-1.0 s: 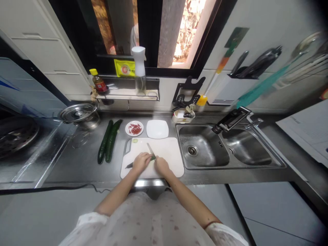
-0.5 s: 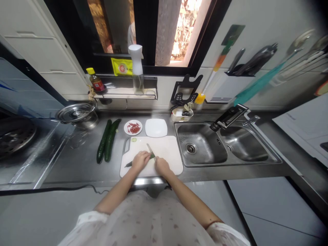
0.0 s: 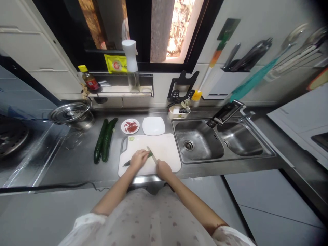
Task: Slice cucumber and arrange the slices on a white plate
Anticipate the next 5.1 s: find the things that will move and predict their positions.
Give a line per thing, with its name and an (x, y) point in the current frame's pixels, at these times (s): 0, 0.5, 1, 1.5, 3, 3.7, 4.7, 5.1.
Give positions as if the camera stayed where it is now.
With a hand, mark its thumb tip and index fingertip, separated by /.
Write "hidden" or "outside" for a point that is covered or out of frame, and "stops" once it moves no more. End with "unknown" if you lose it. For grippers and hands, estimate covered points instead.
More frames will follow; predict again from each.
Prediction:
kitchen knife with black handle: (156, 162) (159, 167) (164, 170) (166, 159) (169, 157) (170, 157) (167, 156) (164, 156)
thin cucumber slice: hidden hidden (155, 153) (143, 149) (132, 140) stops
left hand: (148, 154)/(150, 153) (148, 154)/(150, 153) (147, 155)/(150, 153) (141, 149)/(143, 147) (134, 142)/(133, 141) (131, 138)/(132, 137) (136, 149)/(137, 148) (145, 153)/(146, 153)
right hand: (159, 165)/(158, 164) (162, 170)/(161, 169) (166, 170)/(165, 171) (168, 161)/(164, 157) (172, 160)/(166, 154) (172, 160)/(166, 154) (170, 159)/(164, 153) (166, 155)/(162, 152)

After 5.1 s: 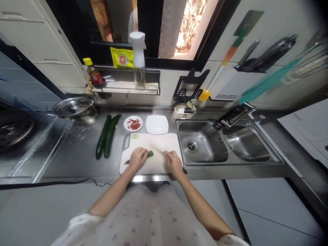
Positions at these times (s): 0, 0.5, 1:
kitchen knife with black handle: (167, 156) (160, 156) (158, 157)
right hand: (168, 156)/(165, 152) (160, 156)/(158, 157) (158, 157)/(157, 157)

